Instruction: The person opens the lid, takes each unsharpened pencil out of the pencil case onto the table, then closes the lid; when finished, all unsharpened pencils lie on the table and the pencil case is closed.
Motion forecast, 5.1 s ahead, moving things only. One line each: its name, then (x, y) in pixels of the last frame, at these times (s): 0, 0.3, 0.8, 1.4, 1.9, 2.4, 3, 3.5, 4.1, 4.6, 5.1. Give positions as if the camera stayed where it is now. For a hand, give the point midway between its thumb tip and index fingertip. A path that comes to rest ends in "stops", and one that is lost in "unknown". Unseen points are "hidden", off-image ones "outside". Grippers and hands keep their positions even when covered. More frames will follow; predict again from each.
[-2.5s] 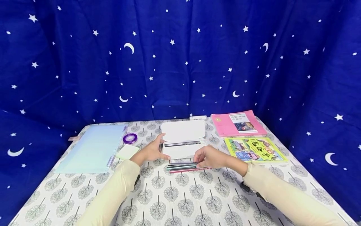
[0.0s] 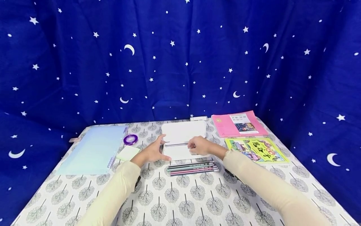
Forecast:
black pencil: (183, 145) (183, 145) (185, 149) (188, 155) (190, 161) stops
navy blue pencil: (183, 144) (183, 144) (183, 144) (183, 144) (183, 144) (183, 144) (183, 144) (184, 146) (185, 148) (190, 157) (194, 174)
right hand: (195, 149) (196, 151) (195, 149) (200, 156) (203, 161) (202, 161) (194, 147) (194, 151) (195, 149) (202, 159) (206, 175)

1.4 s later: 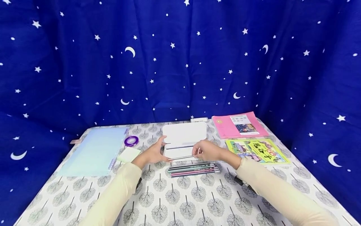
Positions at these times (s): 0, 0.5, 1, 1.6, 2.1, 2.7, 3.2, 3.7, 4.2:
black pencil: (189, 156) (191, 163) stops
navy blue pencil: (184, 147) (184, 147) (184, 147) (184, 147) (185, 148) (186, 149) (190, 158) (195, 176) (195, 176)
right hand: (201, 157) (204, 162) (203, 163) (194, 148) (194, 152) (195, 151) (203, 160) (207, 176) (206, 178)

